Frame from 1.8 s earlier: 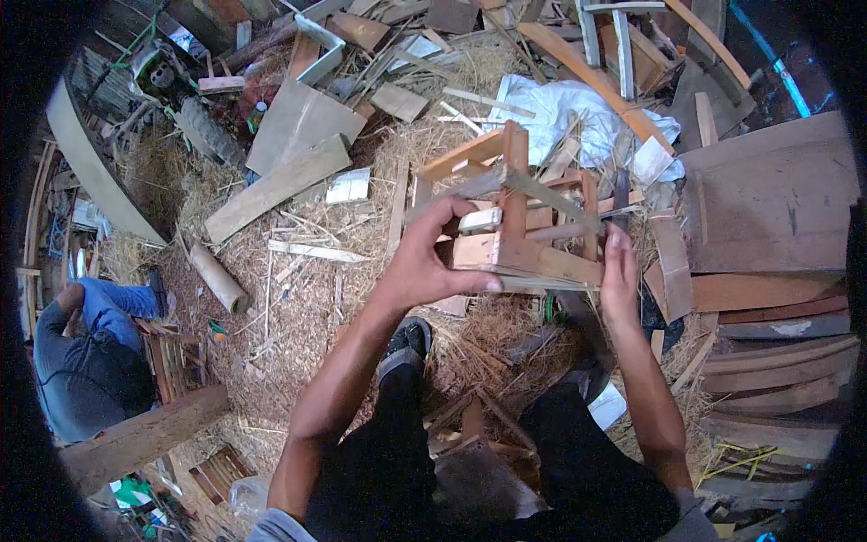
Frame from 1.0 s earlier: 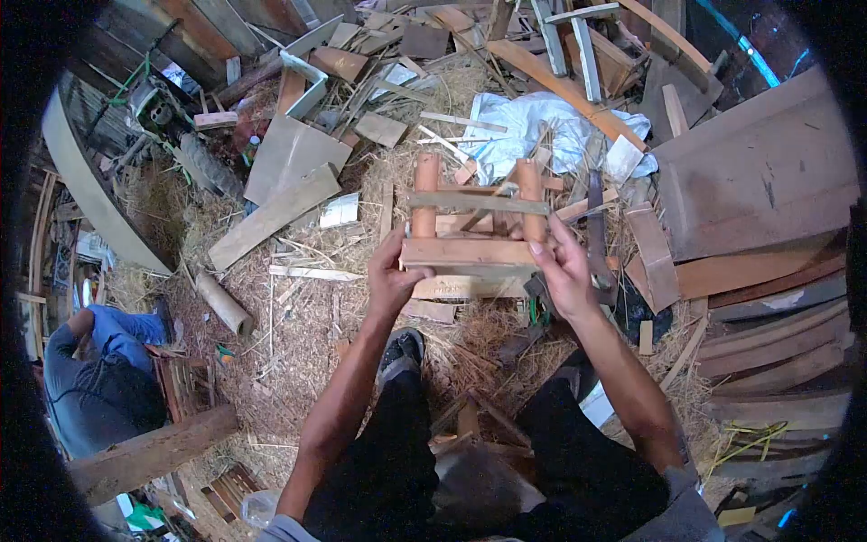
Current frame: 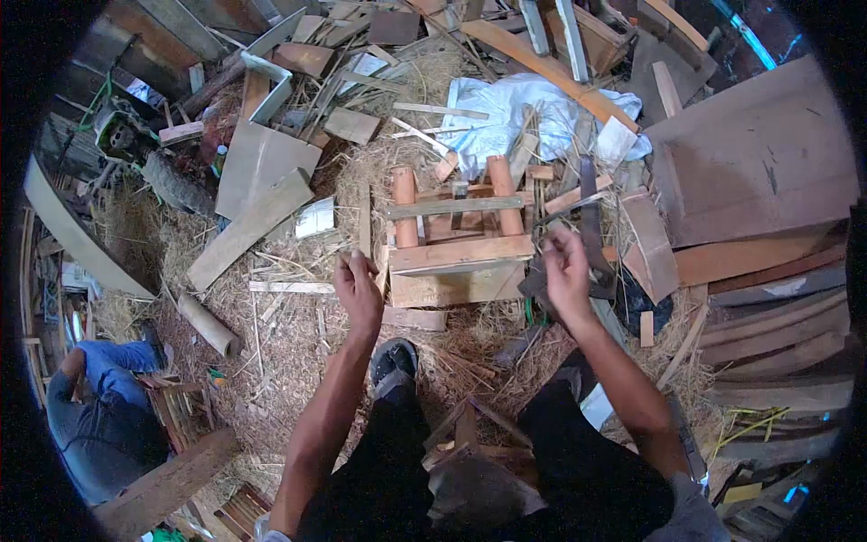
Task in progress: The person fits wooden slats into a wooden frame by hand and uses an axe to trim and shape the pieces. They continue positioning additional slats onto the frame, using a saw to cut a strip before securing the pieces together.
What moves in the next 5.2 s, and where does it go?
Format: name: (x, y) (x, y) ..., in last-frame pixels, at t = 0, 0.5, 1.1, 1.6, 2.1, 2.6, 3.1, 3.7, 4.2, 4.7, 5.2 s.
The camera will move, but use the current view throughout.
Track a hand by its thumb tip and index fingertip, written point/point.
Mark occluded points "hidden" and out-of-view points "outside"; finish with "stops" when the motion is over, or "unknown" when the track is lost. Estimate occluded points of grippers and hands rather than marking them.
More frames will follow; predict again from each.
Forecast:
thin pale wooden slat: (421, 137) (421, 137) (415, 133) (413, 92) (456, 213) (456, 230) (460, 229) (525, 156) (521, 160) (467, 221) (460, 230)
left hand: (352, 250)/(364, 268) (380, 145)/(383, 158) (383, 148)/(380, 151) (334, 114)/(356, 109) (370, 199)/(377, 195) (387, 239)/(389, 239) (386, 235)/(390, 235) (434, 241)/(429, 221) (453, 221)/(456, 206) (365, 233)/(377, 233) (384, 240)/(389, 239)
right hand: (546, 247)/(552, 231) (488, 144)/(488, 141) (444, 153)/(452, 146) (488, 112)/(480, 103) (542, 227)/(532, 212) (526, 217)/(524, 211) (534, 220)/(526, 215) (590, 205)/(581, 199) (581, 219)/(573, 211) (540, 221)/(534, 214) (529, 220)/(523, 215)

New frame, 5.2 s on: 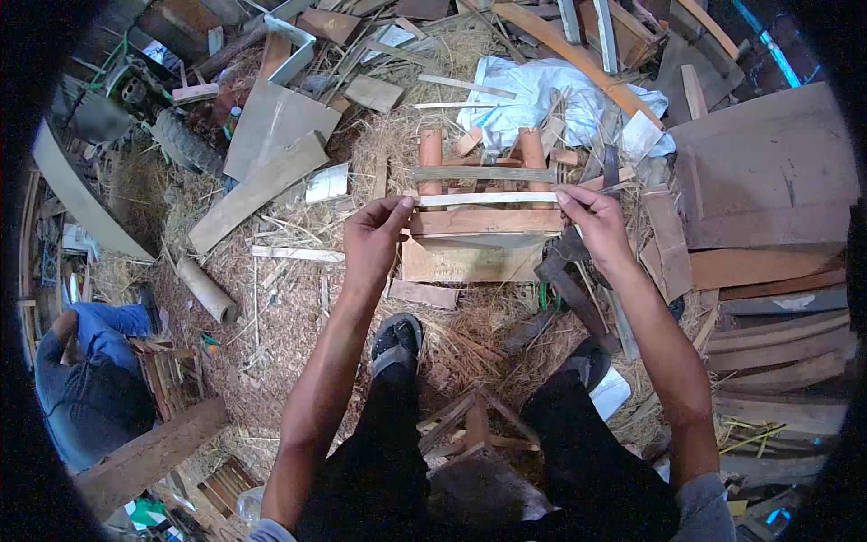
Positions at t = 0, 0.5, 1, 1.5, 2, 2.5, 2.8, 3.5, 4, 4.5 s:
slatted wooden frame: (484, 190) (484, 190) (484, 190) (484, 190) (472, 202) (504, 213) (505, 217) (509, 192) stops
thin pale wooden slat: (488, 198) (493, 196) (493, 191) (614, 127) (618, 260) (588, 269) (591, 261) (563, 215) (502, 199) (509, 203)
left hand: (406, 202)/(410, 202) (409, 198)/(411, 201) (406, 196)/(408, 195) (504, 202)/(491, 179) (492, 258)/(466, 206) (433, 234)/(438, 205) (458, 232)/(453, 220) (486, 224)/(494, 219) (426, 188)/(425, 188) (428, 189)/(432, 194)
right hand: (559, 196)/(552, 191) (567, 194)/(555, 192) (566, 188)/(556, 185) (675, 166)/(664, 162) (625, 172)/(616, 185) (581, 188)/(561, 200) (580, 184)/(579, 183) (653, 178)/(625, 167) (573, 199)/(575, 197) (588, 198)/(578, 205)

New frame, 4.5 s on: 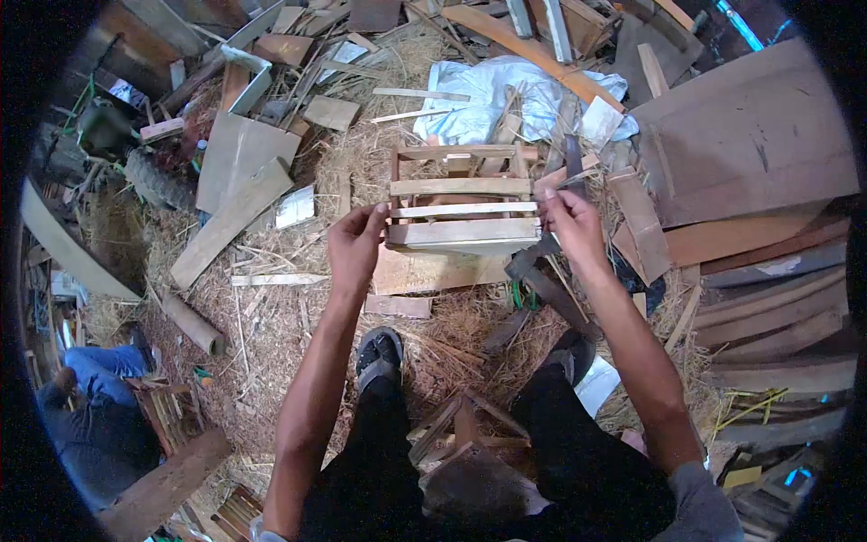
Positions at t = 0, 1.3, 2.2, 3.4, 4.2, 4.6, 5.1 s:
slatted wooden frame: (462, 199) (463, 227) (464, 247) (462, 270) (473, 275) (460, 267) (403, 226)
thin pale wooden slat: (463, 209) (464, 247) (624, 263) (532, 257) (553, 298) (562, 294) hidden
left hand: (382, 206)/(388, 209) (389, 255)/(390, 244) (408, 257)/(388, 223) (387, 270)/(395, 253) (418, 249)/(426, 246) (401, 240)/(401, 220) (410, 203)/(414, 185)
right hand: (544, 193)/(536, 201) (536, 242)/(537, 244) (656, 189)/(648, 199) (513, 273)/(506, 249) (515, 279)/(514, 267) (528, 267)/(525, 261) (544, 281)/(558, 250)

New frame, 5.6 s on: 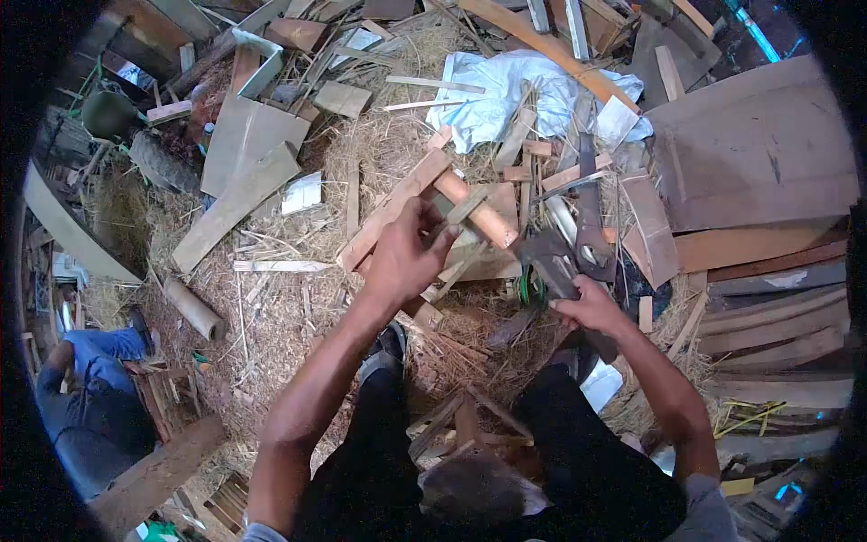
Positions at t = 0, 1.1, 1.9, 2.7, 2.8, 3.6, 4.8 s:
slatted wooden frame: (431, 230) (438, 232) (439, 235) (484, 251) (487, 251) (488, 257) (489, 269)
axe with dark handle: (558, 274) (516, 184) (550, 248) stops
left hand: (454, 223)/(437, 222) (462, 226)/(444, 247) (446, 289)/(436, 229) (449, 272)/(447, 230) (449, 272)/(450, 228) (458, 284)/(461, 239) (462, 288)/(464, 252)
right hand: (552, 306)/(563, 295) (548, 234)/(548, 190) (525, 302)/(534, 268) (473, 283)/(476, 248) (472, 285)/(474, 248) (483, 292)/(487, 256) (483, 300)/(487, 268)

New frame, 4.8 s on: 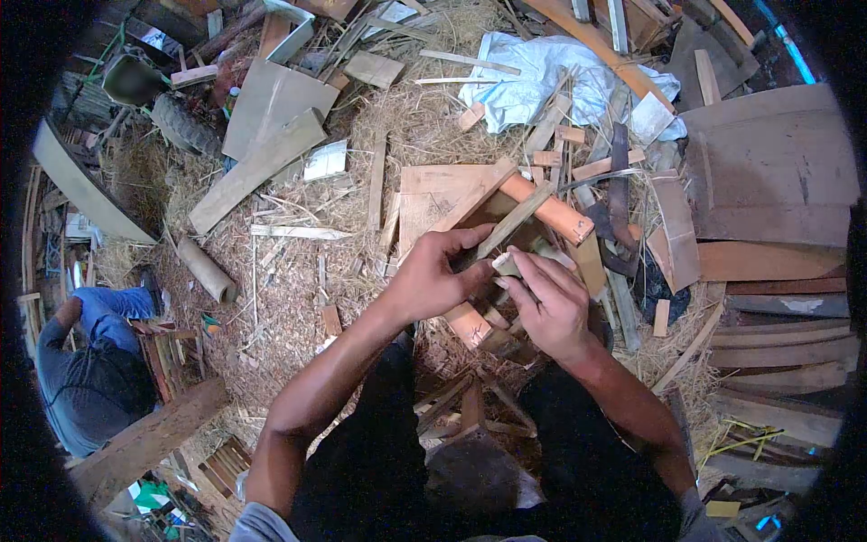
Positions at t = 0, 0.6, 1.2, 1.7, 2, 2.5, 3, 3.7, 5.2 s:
slatted wooden frame: (515, 251) (518, 235) (493, 220) (484, 221) (485, 222) (485, 224) (477, 230) stops
axe with dark handle: (576, 238) (576, 238) (576, 238) (576, 238) (578, 245) (633, 252) (453, 188) (441, 189) (473, 185)
left hand: (486, 268)/(490, 230) (493, 240)/(489, 207) (435, 206)/(444, 201) (434, 203)/(442, 202) (434, 204)/(439, 212) (434, 205)/(440, 212) (434, 208)/(438, 212) (434, 208)/(439, 213) (435, 201)/(442, 201)
right hand: (506, 282)/(514, 249) (498, 250)/(498, 215) (447, 212)/(443, 199) (576, 258)/(592, 236) (569, 282)/(592, 266) (605, 301)/(633, 284) (484, 231)/(479, 194) (487, 220)/(474, 187) (506, 229)/(500, 192)

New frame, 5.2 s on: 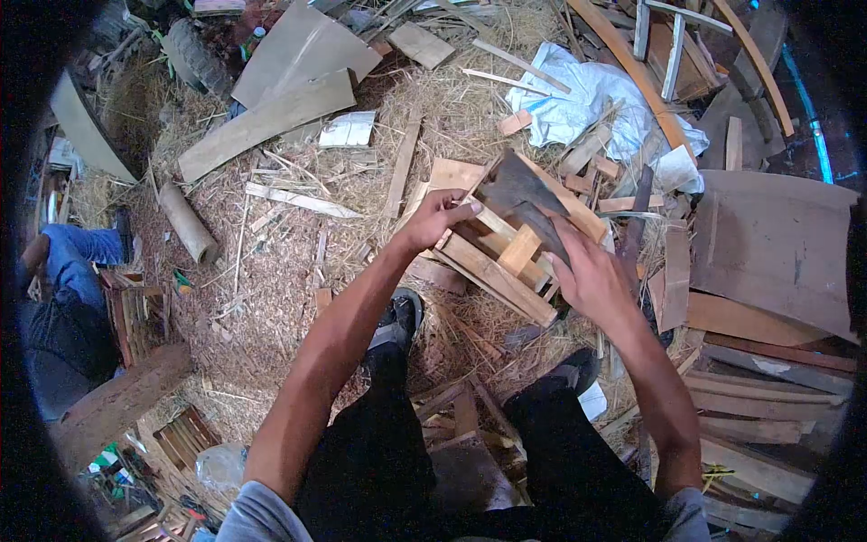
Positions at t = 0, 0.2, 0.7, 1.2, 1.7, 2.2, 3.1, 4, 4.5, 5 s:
slatted wooden frame: (512, 244) (514, 243) (526, 240) (513, 170) (547, 184) (547, 184) (535, 165) stops
axe with dark handle: (528, 203) (555, 217) (611, 314) (634, 290) (603, 301) (576, 307) (596, 239) (578, 215) (591, 206) (572, 217)
left hand: (479, 207)/(482, 207) (480, 209)/(483, 209) (481, 208)/(487, 205) (496, 202)/(494, 195) (511, 227)/(507, 234) (486, 234)/(528, 214) (522, 197)/(546, 116) (519, 188)/(529, 137) (519, 187)/(522, 134) (517, 183)/(522, 134)
right hand: (557, 258)/(559, 220) (566, 278)/(576, 237) (582, 345)/(601, 327) (602, 322)/(618, 310) (570, 337)/(586, 322) (547, 350)/(568, 322) (570, 294)/(591, 269) (566, 279)/(583, 247) (578, 270)/(596, 236) (565, 282)/(580, 249)

